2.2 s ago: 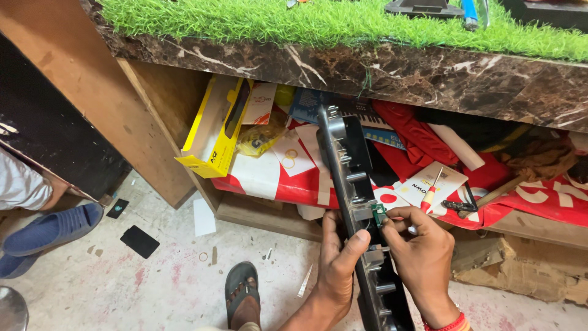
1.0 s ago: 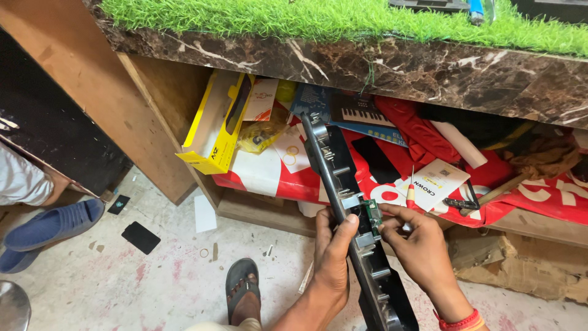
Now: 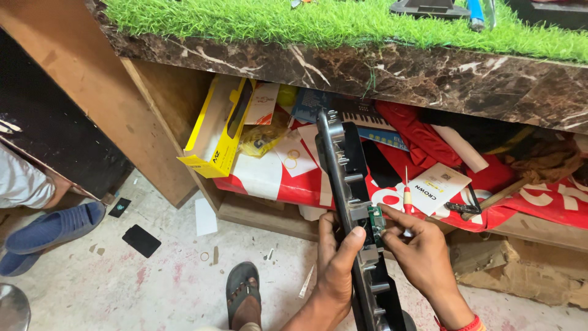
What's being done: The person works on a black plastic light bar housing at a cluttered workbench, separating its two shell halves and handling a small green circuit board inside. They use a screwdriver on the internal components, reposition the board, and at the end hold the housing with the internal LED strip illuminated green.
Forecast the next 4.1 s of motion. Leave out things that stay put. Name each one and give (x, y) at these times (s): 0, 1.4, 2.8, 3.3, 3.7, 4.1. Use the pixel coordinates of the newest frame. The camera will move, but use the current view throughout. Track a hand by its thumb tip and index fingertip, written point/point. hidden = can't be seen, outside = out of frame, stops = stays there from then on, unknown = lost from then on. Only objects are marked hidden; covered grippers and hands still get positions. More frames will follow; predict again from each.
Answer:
red and cream screwdriver: (407, 200) (417, 196) stops

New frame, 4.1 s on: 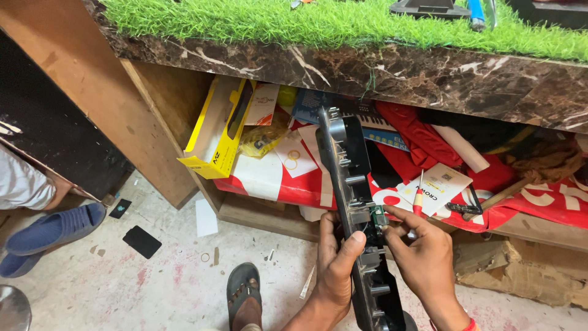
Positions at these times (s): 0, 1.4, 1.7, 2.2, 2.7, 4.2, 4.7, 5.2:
small green circuit board: (379, 218) (379, 223) (378, 221) (367, 227) (368, 231) (365, 226) stops
red and cream screwdriver: (418, 200) (415, 204) (417, 203) (405, 208) (415, 211) (402, 206) (402, 205) (411, 199)
left hand: (358, 235)/(355, 216) (337, 218)/(340, 201) (341, 221)/(342, 199) (351, 229)/(352, 213) (354, 235)/(355, 218) (355, 232)/(349, 205) (353, 239)/(354, 209) (353, 236)/(354, 209)
right hand: (387, 230)/(390, 205) (389, 234)/(387, 223) (386, 231)/(386, 217) (378, 238)/(377, 220) (375, 238)/(384, 231) (375, 240)/(381, 235) (371, 239)/(381, 235) (370, 236)/(385, 226)

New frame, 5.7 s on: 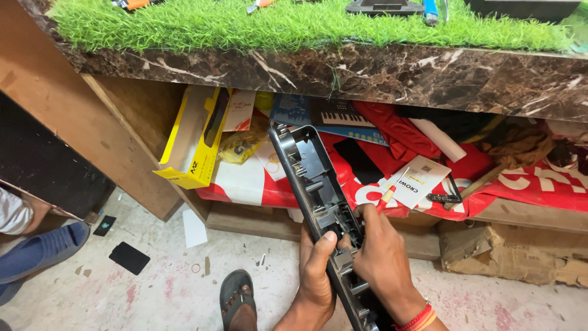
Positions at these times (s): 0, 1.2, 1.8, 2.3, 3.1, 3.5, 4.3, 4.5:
black housing panel with round holes: (324, 227) (326, 228) (317, 232) (307, 230) (299, 234) stops
black hollow housing shell: (345, 228) (349, 228) (340, 227) (333, 224) (325, 224) (328, 224) (335, 219) (336, 219)
small green circuit board: (346, 222) (349, 223) (329, 227) (324, 223) (322, 225) (326, 221) (334, 214) (337, 214)
red and cream screwdriver: (387, 196) (383, 197) (384, 191) (366, 205) (362, 202) (370, 200) (381, 199) (382, 198)
left hand: (330, 235)/(334, 213) (333, 238)/(335, 213) (315, 230)/(321, 210) (304, 232)/(320, 215) (304, 241)/(317, 218) (307, 242)/(316, 219) (305, 243)/(326, 226) (305, 242)/(326, 225)
right hand: (345, 235)/(360, 214) (341, 233)/(361, 216) (344, 236)/(358, 216) (343, 239)/(348, 232) (341, 241)/(344, 234) (336, 233)/(348, 229) (342, 226)/(359, 227) (343, 224)/(361, 226)

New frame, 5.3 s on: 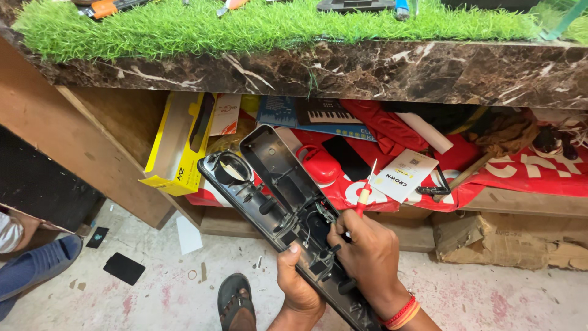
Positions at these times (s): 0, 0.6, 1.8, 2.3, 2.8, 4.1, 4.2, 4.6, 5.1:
black housing panel with round holes: (288, 239) (289, 239) (292, 238) (286, 236) (293, 237) (302, 241) (302, 240) (303, 243) (292, 236)
black hollow housing shell: (323, 221) (324, 221) (321, 222) (315, 222) (322, 223) (331, 221) (332, 221) (342, 224) (346, 220)
small green circuit board: (324, 214) (325, 214) (322, 218) (318, 218) (323, 216) (329, 219) (329, 217) (337, 215) (330, 203)
red and cream screwdriver: (365, 196) (364, 196) (367, 196) (365, 195) (371, 194) (367, 199) (370, 198) (394, 192) (369, 213)
left hand: (292, 246)/(313, 223) (292, 245)/(315, 224) (293, 242)/(316, 223) (286, 238)/(305, 221) (296, 237)/(311, 219) (297, 228)/(313, 218) (296, 227)/(316, 220) (290, 223)/(314, 220) (272, 198)/(294, 209)
right hand: (331, 227)/(347, 230) (331, 226)/(348, 229) (329, 230)/(345, 226) (325, 228)/(342, 227) (334, 227)/(349, 226) (337, 229)/(345, 224) (336, 226)/(346, 220) (357, 211)/(365, 204) (357, 221)/(347, 227)

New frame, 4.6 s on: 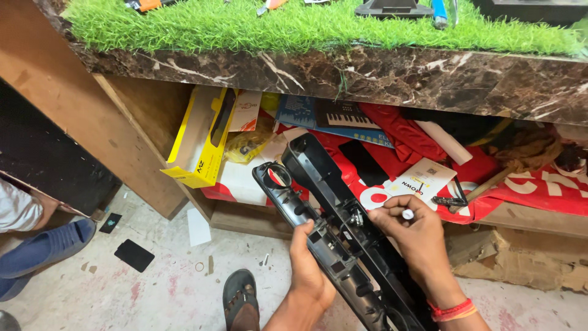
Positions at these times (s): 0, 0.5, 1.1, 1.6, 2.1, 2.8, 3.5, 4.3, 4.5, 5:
black housing panel with round holes: (322, 243) (311, 235) (290, 224) (293, 231) (297, 234) (295, 231) (296, 233) (305, 231) stops
black hollow housing shell: (360, 226) (364, 223) (353, 212) (349, 214) (348, 217) (347, 211) (351, 226) (354, 224) stops
small green circuit board: (356, 217) (349, 205) (346, 214) (344, 220) (346, 220) (344, 220) (340, 213) (348, 227) stops
red and cream screwdriver: (414, 199) (387, 218) (383, 217) (379, 221) (379, 220) (384, 212) (375, 222) stops
left hand: (309, 221)/(333, 220) (294, 196)/(315, 209) (266, 190)/(308, 200) (264, 195)/(304, 200) (271, 195)/(307, 207) (271, 193)/(308, 206) (263, 192)/(309, 204) (293, 196)/(319, 209) (301, 200)/(327, 207) (292, 199)/(315, 210)
right hand: (376, 215)/(383, 208) (376, 224)/(364, 230) (378, 232)/(361, 205) (374, 242)/(356, 217) (371, 244)/(359, 212) (363, 244)/(359, 204) (369, 236)/(351, 215) (371, 233)/(355, 214) (373, 233)/(358, 215) (375, 238)/(355, 214)

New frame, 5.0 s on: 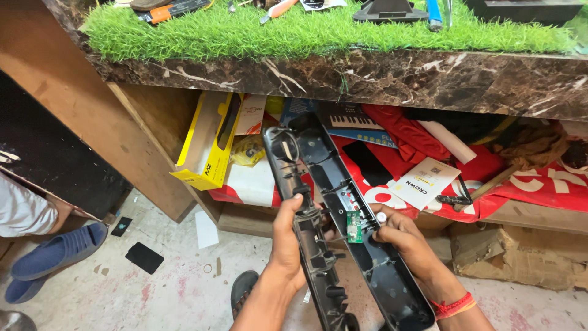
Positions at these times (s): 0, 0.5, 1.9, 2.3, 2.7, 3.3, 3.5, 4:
black housing panel with round holes: (309, 230) (312, 225) (312, 219) (312, 217) (324, 221) (333, 227) (330, 226) (317, 220)
black hollow housing shell: (358, 221) (359, 223) (342, 203) (342, 204) (352, 208) (357, 210) (355, 210) (358, 217)
small green circuit board: (355, 227) (351, 231) (352, 222) (356, 216) (354, 214) (357, 216) (353, 218) (347, 211)
red and cream screwdriver: (381, 217) (378, 224) (398, 214) (405, 200) (397, 203) (396, 199) (396, 195) (398, 208)
left hand: (296, 197)/(318, 208) (290, 196)/(330, 185) (314, 225)/(326, 188) (313, 223)/(331, 190) (324, 229)/(338, 192) (339, 234)/(353, 201) (335, 233)/(351, 202) (312, 216)/(335, 190)
right hand: (378, 234)/(358, 212) (373, 239)/(354, 220) (366, 234)/(370, 221) (366, 231)/(373, 219) (364, 228)/(372, 221) (363, 229)/(373, 222) (360, 231)/(373, 219) (375, 209)/(376, 203)

